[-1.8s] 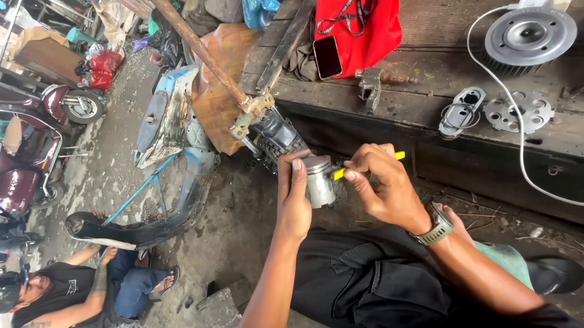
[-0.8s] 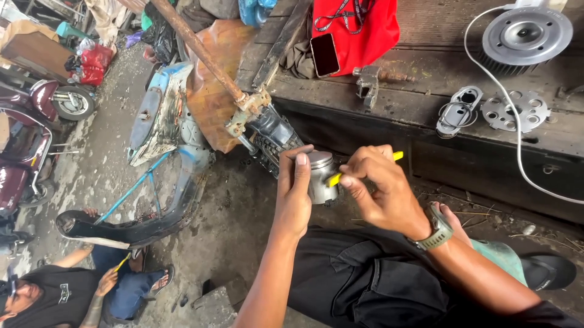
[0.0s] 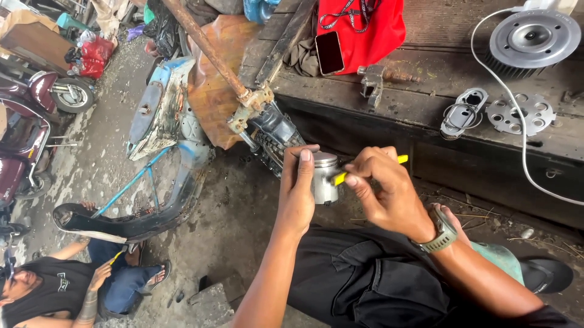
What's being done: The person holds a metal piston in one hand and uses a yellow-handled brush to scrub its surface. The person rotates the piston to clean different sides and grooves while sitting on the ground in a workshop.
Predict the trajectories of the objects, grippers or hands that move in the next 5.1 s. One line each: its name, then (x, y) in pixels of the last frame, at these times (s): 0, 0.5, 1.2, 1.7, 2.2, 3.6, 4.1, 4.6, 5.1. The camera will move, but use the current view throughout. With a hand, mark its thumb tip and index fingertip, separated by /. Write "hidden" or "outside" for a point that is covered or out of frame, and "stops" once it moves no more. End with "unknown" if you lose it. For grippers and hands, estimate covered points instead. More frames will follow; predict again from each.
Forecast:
yellow-handled brush: (342, 178) (348, 167) (345, 171) (344, 173) (338, 183) (345, 172) (341, 179) (340, 180) (344, 172)
left hand: (308, 152)/(322, 151) (302, 152)/(321, 152) (303, 153)/(323, 153) (302, 153)/(322, 152) (302, 153)/(321, 152) (292, 154)/(319, 151) (295, 155)/(321, 152) (299, 155)/(323, 153) (290, 155)/(318, 151)
right hand: (346, 176)/(358, 186) (352, 165)/(363, 177) (350, 169)/(361, 181) (349, 171)/(361, 182) (342, 180)/(351, 190) (349, 170)/(358, 181) (344, 175)/(355, 187) (344, 175)/(355, 187) (349, 172)/(359, 181)

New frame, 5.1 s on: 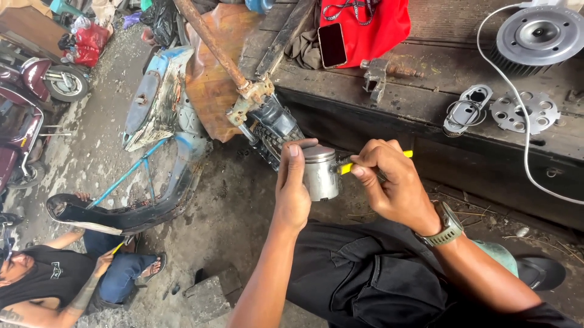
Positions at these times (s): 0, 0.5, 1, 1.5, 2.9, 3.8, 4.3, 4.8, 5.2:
silver metal piston: (321, 174) (323, 174) (325, 175) (321, 174) (325, 174) (331, 164) (320, 172) (334, 186) (347, 203)
yellow-handled brush: (348, 168) (343, 176) (346, 176) (348, 169) (347, 176) (362, 161) (353, 161) (337, 194) (352, 202)
left hand: (293, 149)/(320, 145) (300, 149)/(324, 146) (302, 150)/(326, 148) (292, 149)/(320, 146) (299, 152)/(323, 145) (300, 137)/(334, 126) (276, 147)/(314, 125) (293, 180)/(322, 157) (306, 208)/(326, 173)
right hand: (352, 167)/(362, 177) (348, 173)/(358, 183) (350, 172)/(359, 183) (353, 168)/(362, 178) (352, 173)/(362, 185) (370, 160)/(373, 163) (363, 157)/(369, 160) (345, 196)/(358, 188) (358, 197)/(374, 190)

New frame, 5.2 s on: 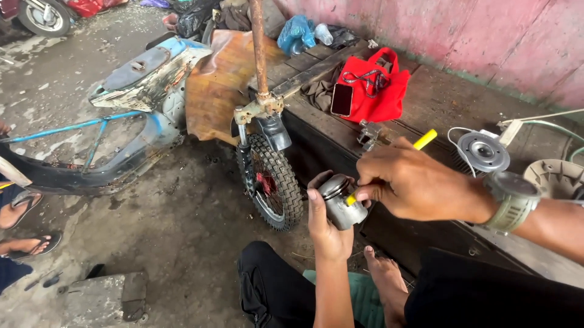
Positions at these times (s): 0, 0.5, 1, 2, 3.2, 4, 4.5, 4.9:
silver metal piston: (343, 202) (353, 212) (351, 214) (349, 213) stops
yellow-handled brush: (352, 199) (366, 207) (358, 215) (358, 205) (360, 202) (357, 202) (358, 204) (362, 197)
left hand: (309, 193)/(332, 175) (321, 200)/(344, 186) (319, 203)/(342, 190) (317, 201)/(339, 189) (317, 203)/(341, 189) (314, 202)/(338, 188) (318, 206)/(339, 191) (316, 207)/(337, 191)
right hand: (358, 196)/(375, 193) (371, 202)/(387, 203) (358, 212)/(377, 213) (360, 200)/(377, 203) (362, 195)/(376, 202) (365, 195)/(373, 196) (376, 186)/(378, 202) (379, 178)/(380, 195)

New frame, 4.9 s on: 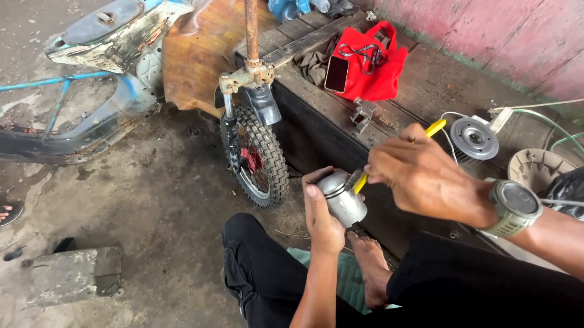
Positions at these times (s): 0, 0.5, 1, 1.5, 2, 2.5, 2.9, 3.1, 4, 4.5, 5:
yellow-handled brush: (361, 181) (357, 190) (363, 180) (366, 168) (359, 183) (358, 188) (360, 183) (354, 191) (355, 187) (351, 196) (353, 193)
right hand: (382, 162)/(382, 180) (394, 168)/(376, 186) (384, 162)/(382, 177) (384, 156)/(385, 165) (366, 175)/(372, 179) (366, 177)/(372, 181) (368, 169)/(373, 176) (363, 176)/(366, 185) (366, 170)/(366, 181) (372, 173)/(367, 191) (367, 174)/(367, 185)

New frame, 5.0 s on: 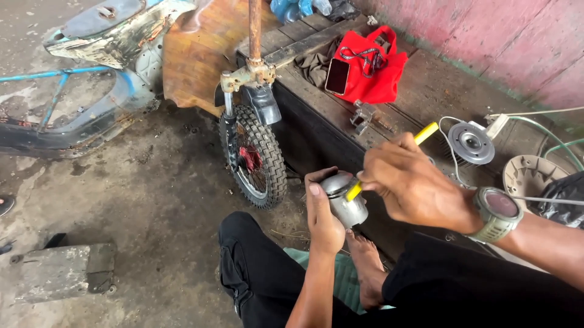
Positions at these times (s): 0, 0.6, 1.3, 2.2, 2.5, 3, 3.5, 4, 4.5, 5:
yellow-handled brush: (355, 190) (355, 191) (361, 184) (360, 183) (358, 185) (360, 183) (360, 177) (358, 183) (357, 183) (368, 172)
left hand: (314, 187)/(336, 175) (316, 185)/(339, 174) (310, 184)/(337, 173) (308, 184)/(334, 174) (311, 183)/(337, 172) (301, 184)/(328, 170) stops
right hand: (370, 172)/(369, 183) (373, 170)/(372, 186) (370, 174)/(372, 177) (369, 172)/(372, 176) (369, 173)/(369, 173) (365, 179)/(368, 177) (364, 175)/(371, 170) (363, 183)/(373, 175) (362, 184)/(373, 176) (377, 170)/(384, 167)

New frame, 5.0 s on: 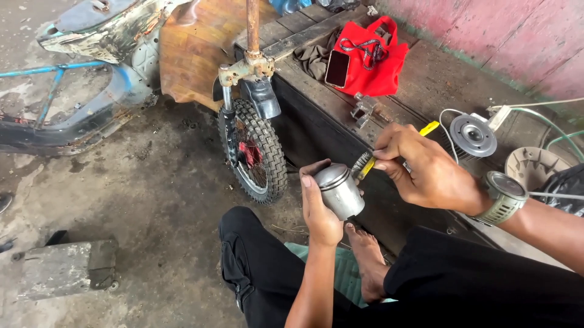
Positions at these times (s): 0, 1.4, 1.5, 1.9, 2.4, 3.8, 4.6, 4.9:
yellow-handled brush: (368, 166) (354, 182) (359, 172) (363, 167) (359, 171) (361, 171) (358, 173) (357, 174)
right hand: (378, 164)/(384, 161) (359, 179)/(370, 182) (366, 170)/(376, 172) (373, 164)/(381, 167) (366, 169)/(376, 170) (368, 168)/(380, 170) (365, 171)/(375, 173) (364, 170)/(374, 175)

